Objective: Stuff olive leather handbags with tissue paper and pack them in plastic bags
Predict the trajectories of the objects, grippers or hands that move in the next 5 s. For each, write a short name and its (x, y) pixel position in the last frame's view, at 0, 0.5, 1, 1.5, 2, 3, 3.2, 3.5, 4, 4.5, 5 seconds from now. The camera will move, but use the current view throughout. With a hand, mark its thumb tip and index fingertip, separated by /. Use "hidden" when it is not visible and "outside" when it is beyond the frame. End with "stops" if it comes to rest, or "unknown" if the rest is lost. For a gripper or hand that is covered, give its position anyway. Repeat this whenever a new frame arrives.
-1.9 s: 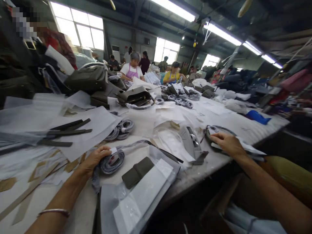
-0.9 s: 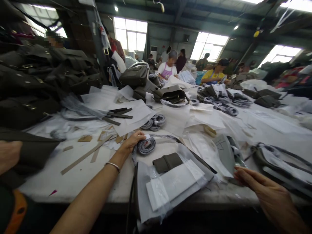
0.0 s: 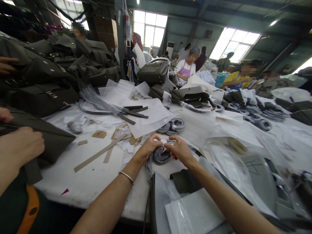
coiled strap in plastic wrap: (162, 153) (162, 154) (170, 152) (173, 152) stops
paper hang tag with string: hidden hidden hidden hidden hidden (147, 134) (148, 134) (148, 135) (142, 144) (143, 165) (135, 168)
left hand: (165, 144)/(160, 141) (164, 145)/(161, 143) (154, 130)/(153, 131) (128, 160)/(130, 161) (125, 153)/(126, 154) (150, 139)/(143, 133) (149, 138)/(145, 135) (149, 137)/(145, 133) (145, 143)/(142, 145) (145, 166)/(148, 163) (136, 166)/(139, 164)
right hand: (165, 144)/(169, 139) (163, 143)/(160, 140) (173, 144)/(172, 145) (167, 178)/(162, 167) (162, 203)/(155, 192) (163, 201)/(156, 190) (163, 201)/(156, 190) (163, 200)/(156, 190) (169, 187)/(163, 177) (158, 188)/(151, 161) (166, 179)/(164, 180)

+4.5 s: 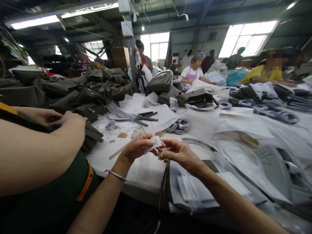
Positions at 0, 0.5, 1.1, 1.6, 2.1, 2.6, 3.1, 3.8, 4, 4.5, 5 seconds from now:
paper hang tag with string: (153, 144) (149, 147) (171, 153) (200, 162) hidden hidden hidden hidden hidden hidden (158, 162)
left hand: (154, 144)/(157, 145) (149, 146)/(151, 146) (177, 160)/(181, 152) (168, 145)/(172, 146) (170, 147)/(171, 144) (169, 148)/(169, 149) (166, 140)/(165, 145) (168, 144)/(170, 145) (166, 142)/(168, 139) (160, 138)/(158, 142) (168, 153)/(164, 155)
right hand: (162, 154)/(159, 143) (167, 151)/(168, 154) (174, 147)/(178, 154) (187, 141)/(188, 145) (173, 154)/(174, 157) (170, 154)/(169, 152) (180, 148)/(182, 150) (166, 146)/(167, 145) (165, 143)/(167, 143) (165, 142)/(165, 144) (172, 143)/(170, 141)

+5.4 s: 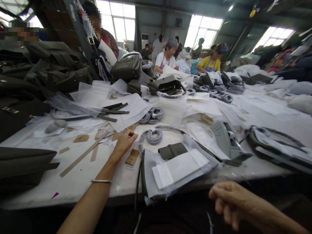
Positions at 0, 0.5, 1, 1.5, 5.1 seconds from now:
left hand: (140, 134)/(136, 136) (186, 151)/(186, 142) (193, 160)/(192, 149) (188, 158)/(190, 150) (152, 120)/(160, 123)
right hand: (209, 182)/(207, 191) (202, 173)/(189, 175) (201, 172)/(191, 175) (188, 168)/(183, 167) outside

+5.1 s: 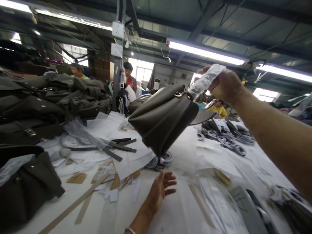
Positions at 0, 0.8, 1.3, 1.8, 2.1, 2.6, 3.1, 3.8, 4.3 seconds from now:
olive handbag with gold clasp: (163, 118) (175, 233) outside outside outside outside outside outside outside
white tissue paper sheet: hidden hidden (184, 151) (184, 151) (184, 151) (184, 151) (184, 151) (205, 142) (173, 233)
left hand: (164, 171)/(171, 175) (127, 220)/(130, 206) outside/(156, 204) outside outside outside outside outside outside
right hand: (208, 66)/(203, 65) (184, 171)/(182, 162) outside/(210, 216) outside outside outside/(167, 231) (188, 187)/(183, 178) (208, 138)/(205, 137) outside

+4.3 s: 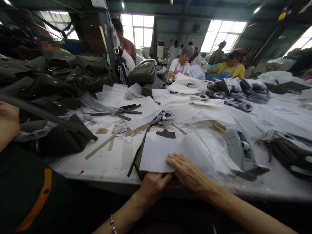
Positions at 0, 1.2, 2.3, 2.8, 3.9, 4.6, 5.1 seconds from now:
white tissue paper sheet: (168, 153) (168, 152) (168, 153) (167, 156) (166, 158) (168, 161) (165, 156)
left hand: (166, 177)/(175, 168) (165, 161)/(168, 158) (164, 157)/(165, 157) (163, 147)/(161, 146) (161, 140)/(158, 143) (153, 140)/(156, 140) (161, 150)/(167, 157)
right hand: (176, 170)/(166, 163) (170, 158)/(169, 160) (167, 146)/(166, 148) (166, 144)/(168, 147) (167, 139)/(171, 143) (172, 137)/(171, 146) (165, 148)/(171, 150)

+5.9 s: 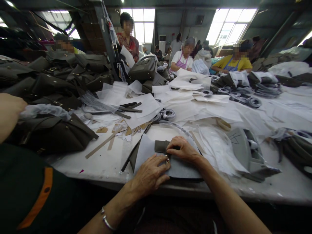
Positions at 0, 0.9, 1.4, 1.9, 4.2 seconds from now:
olive handbag with gold clasp: (166, 159) (165, 154) stops
left hand: (167, 176)/(172, 166) (162, 170)/(175, 164) (167, 170)/(174, 164) (170, 172)/(173, 164) (166, 166)/(172, 166)
right hand: (167, 151)/(167, 152) (167, 154)/(166, 155) (171, 160)/(171, 162) (185, 162)/(184, 165) outside/(290, 229)

